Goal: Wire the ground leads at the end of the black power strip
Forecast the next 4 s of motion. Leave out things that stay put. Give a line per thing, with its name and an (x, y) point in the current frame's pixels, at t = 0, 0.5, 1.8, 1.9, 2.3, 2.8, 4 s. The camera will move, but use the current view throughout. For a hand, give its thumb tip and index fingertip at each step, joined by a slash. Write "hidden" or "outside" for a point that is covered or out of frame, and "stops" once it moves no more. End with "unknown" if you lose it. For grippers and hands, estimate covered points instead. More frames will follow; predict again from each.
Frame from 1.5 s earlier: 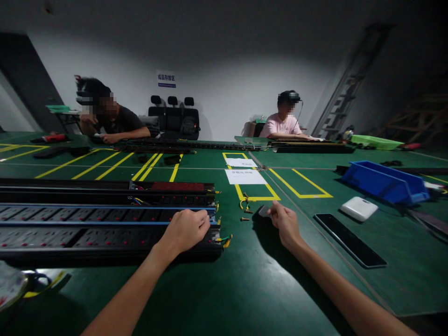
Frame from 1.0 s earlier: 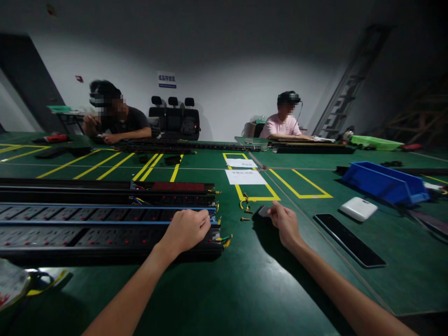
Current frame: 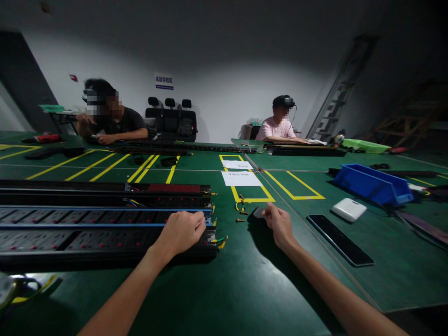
right hand: (267, 201)/(263, 215) (267, 201)/(263, 215) (256, 211)/(256, 215) (254, 214)/(256, 207) (257, 219)/(258, 207) (256, 220)/(258, 212) (257, 219)/(259, 213)

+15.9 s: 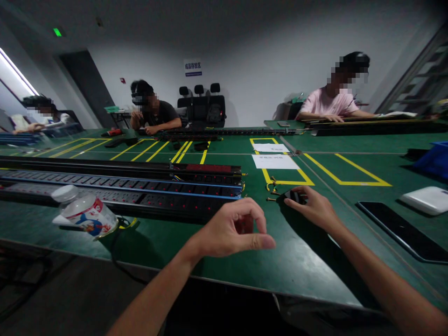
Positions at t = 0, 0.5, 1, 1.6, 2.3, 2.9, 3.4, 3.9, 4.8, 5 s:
left hand: (281, 249)/(262, 237) (250, 188)/(243, 188) (244, 188)/(239, 191) (238, 180)/(234, 189) (241, 189)/(234, 189) (238, 183)/(237, 190) (231, 185)/(217, 190) (222, 187)/(220, 196) stops

